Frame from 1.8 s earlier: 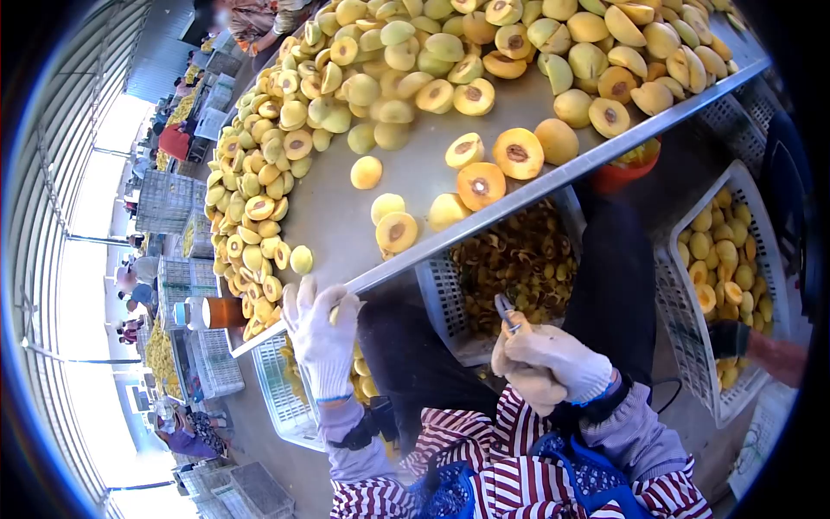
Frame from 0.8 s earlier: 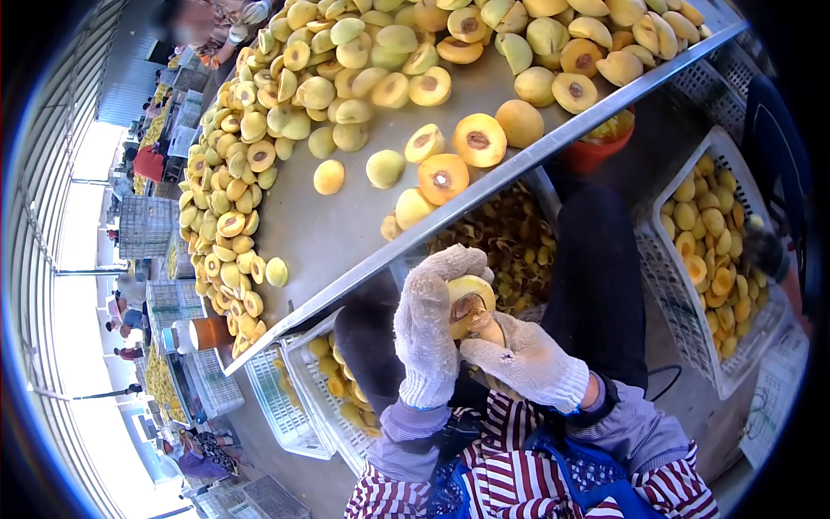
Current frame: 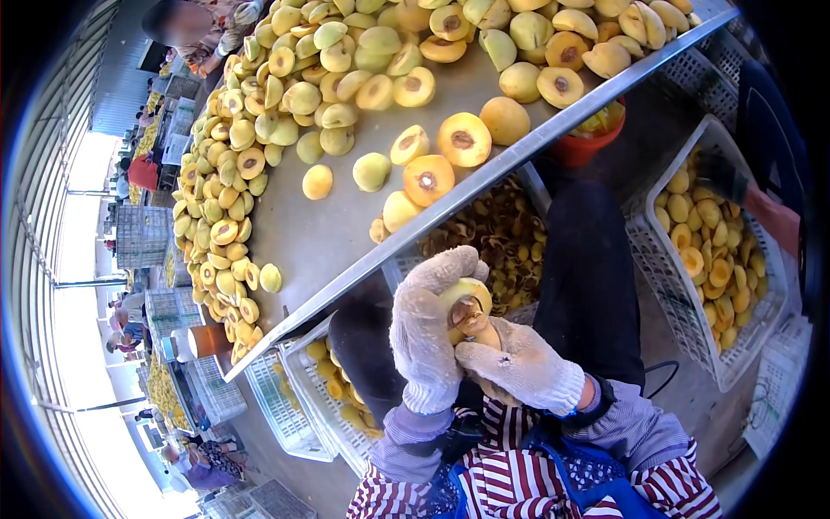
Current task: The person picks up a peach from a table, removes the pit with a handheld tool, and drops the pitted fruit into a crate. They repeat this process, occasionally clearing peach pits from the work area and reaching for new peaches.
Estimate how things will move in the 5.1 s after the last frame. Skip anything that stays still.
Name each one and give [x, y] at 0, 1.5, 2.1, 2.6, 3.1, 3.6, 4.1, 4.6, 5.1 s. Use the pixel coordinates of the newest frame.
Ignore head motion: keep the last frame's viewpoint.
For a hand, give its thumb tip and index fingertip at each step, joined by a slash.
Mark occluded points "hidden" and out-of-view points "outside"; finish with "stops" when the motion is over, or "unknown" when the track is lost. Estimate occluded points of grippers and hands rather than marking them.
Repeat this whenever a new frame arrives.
metal loop pitting tool: [476, 323] [479, 318] [477, 315] [479, 329] [495, 347] [490, 356] [491, 351] [491, 332] [483, 327]
yellow peach half: [401, 211] [386, 196] [425, 276] [474, 301] [484, 315] [495, 331] [500, 326] [488, 291] [423, 283]
left hand: [412, 297]/[455, 259] [385, 197]/[378, 182] [371, 252]/[426, 228] [449, 275]/[477, 261] [495, 332]/[496, 288] [458, 341]/[496, 284] [475, 309]/[509, 278] [438, 250]/[499, 241] [360, 253]/[420, 232]
right hand: [457, 350]/[458, 355] [472, 343]/[490, 370] [458, 337]/[463, 345] [460, 348]/[471, 371] [494, 351]/[520, 394] [499, 345]/[515, 394] [502, 345]/[513, 398] [512, 323]/[508, 380] [489, 336]/[527, 391]

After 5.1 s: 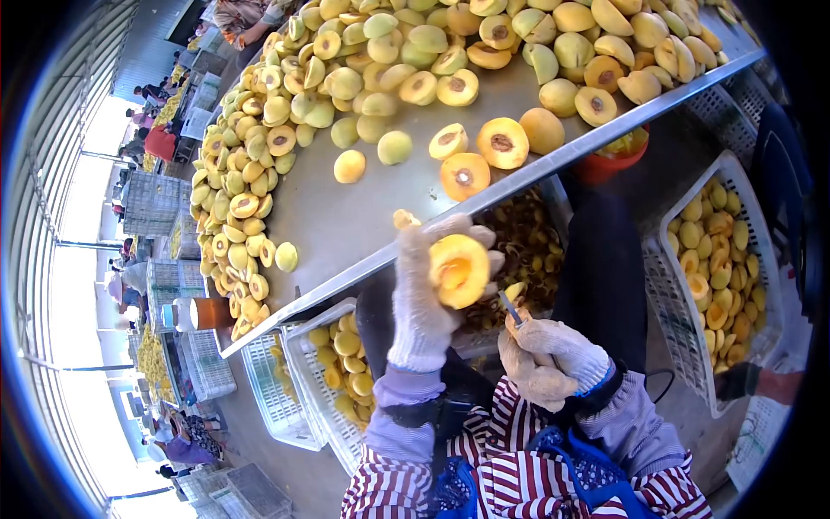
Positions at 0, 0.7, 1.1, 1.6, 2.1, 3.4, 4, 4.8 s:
metal loop pitting tool: [515, 315] [512, 303] [514, 305] [513, 303] [530, 317] [537, 306] [546, 289] [539, 293]
orange peach half: [464, 175] [475, 168] [470, 241] [505, 277] [536, 267] [416, 281] hidden hidden
large yellow peach half: [502, 143] [502, 143] [502, 143] [502, 143] [502, 143] [502, 143] [558, 141] [357, 238]
pale yellow peach half: [447, 141] [447, 141] [447, 141] [447, 141] [447, 141] [447, 141] [382, 183] [326, 224]
left hand: [404, 231]/[459, 221] [482, 176]/[448, 167] [468, 246]/[456, 200] [461, 255]/[481, 227] [523, 282]/[517, 241] [359, 265]/[395, 239] [580, 139]/[599, 108] [334, 235]/[331, 213]
right hand: [520, 324]/[550, 380] [503, 320]/[496, 326] [494, 330]/[489, 321] [495, 324]/[499, 327] [508, 333]/[509, 354] [546, 319]/[566, 369] [540, 307]/[545, 352] [531, 311]/[534, 346]

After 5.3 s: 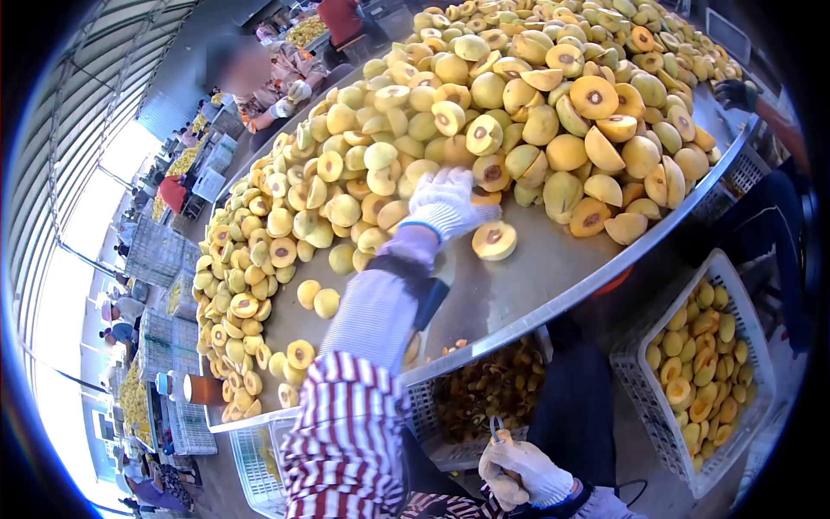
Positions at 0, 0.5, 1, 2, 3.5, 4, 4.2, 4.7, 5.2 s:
metal loop pitting tool: [501, 433] [499, 435] [502, 435] [456, 467] [444, 501] [434, 513] [475, 487] [429, 476] [436, 467]
orange-yellow peach half: [485, 200] [420, 307] [421, 310] stops
pale yellow peach half: hidden hidden hidden [326, 442] [429, 507] [423, 495] hidden hidden hidden
greenish-yellow peach half: hidden hidden hidden [375, 362] [375, 362] [375, 362] [375, 362] [375, 362] [398, 336]
left hand: [492, 210]/[472, 180] [429, 331]/[421, 295] [515, 233]/[495, 200] [330, 447]/[324, 408] [423, 486]/[430, 470] [426, 492]/[429, 465] outside/[411, 504] [309, 426]/[305, 416] [402, 352]/[388, 316]
right hand: [491, 449]/[484, 475] [489, 451]/[483, 476] [495, 445]/[489, 475] [448, 477]/[445, 490] [427, 514]/outside [447, 502]/outside [481, 469]/[459, 491] [435, 485]/[438, 514] [428, 486]/[437, 501]

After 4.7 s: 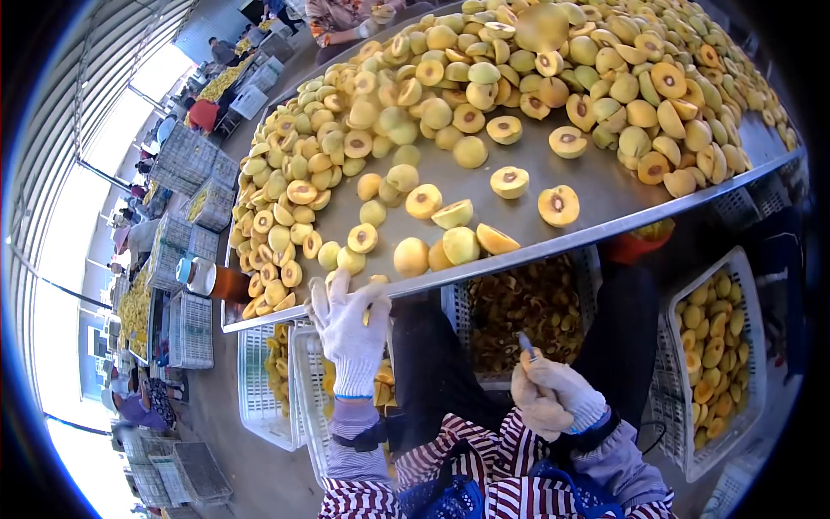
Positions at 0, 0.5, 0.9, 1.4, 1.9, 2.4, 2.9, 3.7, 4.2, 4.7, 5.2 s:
metal loop pitting tool: [528, 350] [527, 346] [538, 345] [530, 353] [545, 352] [550, 382] hidden hidden [535, 391] [537, 349] [554, 333]
orange-yellow peach half: [497, 239] [497, 239] [497, 239] [497, 239] [497, 239] [497, 239] [497, 239] [497, 239] [497, 239] [497, 239] [529, 216]
greenish-yellow peach half: [460, 245] [484, 226] [497, 277] [527, 327] [532, 325] [521, 326] [510, 326] [532, 345] [547, 358] hidden hidden
left hand: [380, 303]/[380, 290] [489, 239]/[481, 204] [496, 264]/[505, 249] [510, 312]/[529, 297] [549, 325]/[538, 292] [559, 347]/[554, 319] [531, 329]/[527, 305] [544, 334]/[537, 321] [524, 352]/[542, 325] [393, 287]/[379, 275] [548, 211]/[517, 195]
right hand: [532, 361]/[529, 399] [520, 366]/[522, 388] [524, 361]/[519, 371] [515, 367]/[519, 367] [536, 362]/[537, 395] [554, 369]/[556, 404] [545, 358]/[526, 395] [559, 358]/[528, 385] [548, 382]/[547, 427] [541, 365]/[538, 401] [549, 343]/[543, 367]

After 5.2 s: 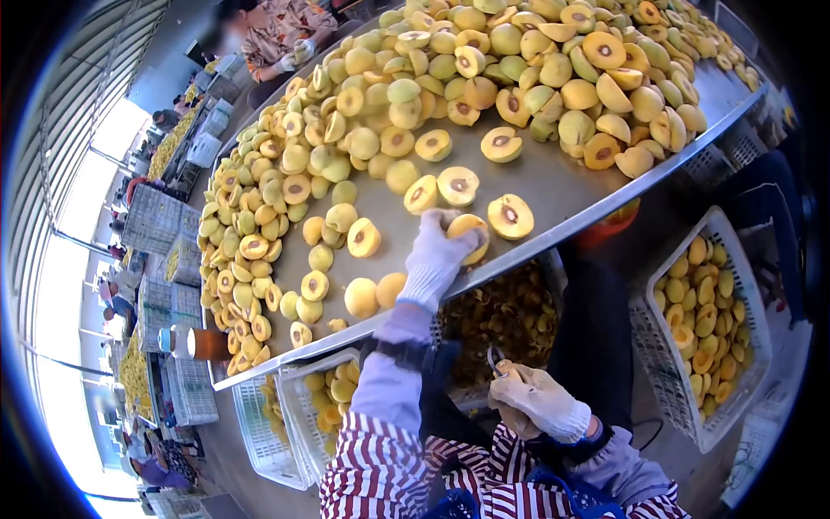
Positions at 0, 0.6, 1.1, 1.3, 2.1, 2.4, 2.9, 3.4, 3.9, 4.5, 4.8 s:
metal loop pitting tool: [501, 366] [508, 361] [514, 361] [510, 380] [504, 386] [522, 376] [541, 362] [529, 373] [513, 373] [526, 372] [512, 374]
yellow peach half with pit: [510, 215] [510, 215] [510, 215] [510, 215] [510, 215] [510, 215] [478, 264] [502, 346] [511, 352] [492, 352] [494, 354]
orange-yellow peach half: [467, 237] [497, 346] [514, 338] [508, 352] hidden hidden hidden hidden hidden hidden hidden
left hand: [483, 231]/[450, 218] [470, 326]/[493, 306] [504, 318]/[514, 302] [499, 330]/[509, 317] [337, 344]/[328, 335] [498, 237]/[466, 210] [486, 261]/[471, 231] [476, 327]/[502, 306] [484, 334]/[505, 316] [491, 352]/[487, 313] [465, 345]/[483, 312]
right hand: [495, 378]/[496, 400] [494, 384]/[504, 373] [498, 380]/[501, 386] [497, 388]/[499, 408] [509, 399]/[518, 429] [520, 387]/[522, 425] [533, 383]/[523, 407] [515, 386]/[511, 395] [497, 390]/[499, 394] [510, 389]/[506, 382] [493, 393]/[499, 386]

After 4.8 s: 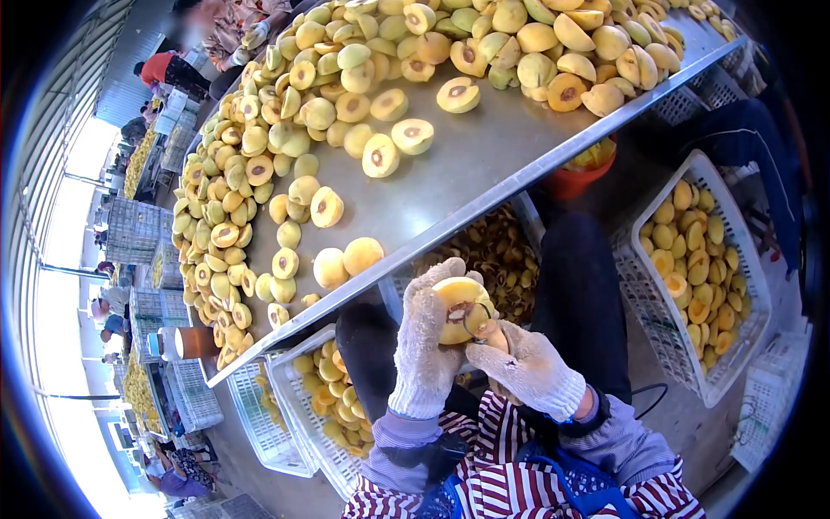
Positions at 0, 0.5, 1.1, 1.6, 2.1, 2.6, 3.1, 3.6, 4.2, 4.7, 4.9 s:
metal loop pitting tool: [488, 331] [495, 341] [498, 346] [481, 354] [472, 323] [455, 339] [451, 353] [470, 347] [473, 338] [474, 343] [485, 340]
golden peach half: [363, 256] [363, 256] [363, 256] [363, 256] [355, 248] [346, 239] [408, 316] [457, 323] [440, 314] [453, 321] [467, 313]
yellow peach half with pit: [460, 309] [484, 308] [506, 319] [413, 323] hidden hidden hidden hidden hidden hidden hidden
left hand: [423, 300]/[445, 265] [460, 315]/[469, 273] [464, 305]/[508, 273] [371, 292]/[412, 274] [364, 266]/[364, 253] [342, 235]/[331, 224] [354, 305]/[412, 270] [423, 299]/[456, 277] [408, 313]/[422, 274] [425, 336]/[430, 285] [453, 336]/[450, 289]
right hand: [467, 353]/[477, 346] [476, 356]/[479, 377] [507, 343]/[535, 406] [492, 364]/[503, 413] [479, 340]/[486, 373] [458, 348]/[468, 385] [436, 376]/[439, 366] [450, 371]/[454, 371] [455, 362]/[459, 353] [456, 365]/[456, 369] [464, 362]/[474, 385]

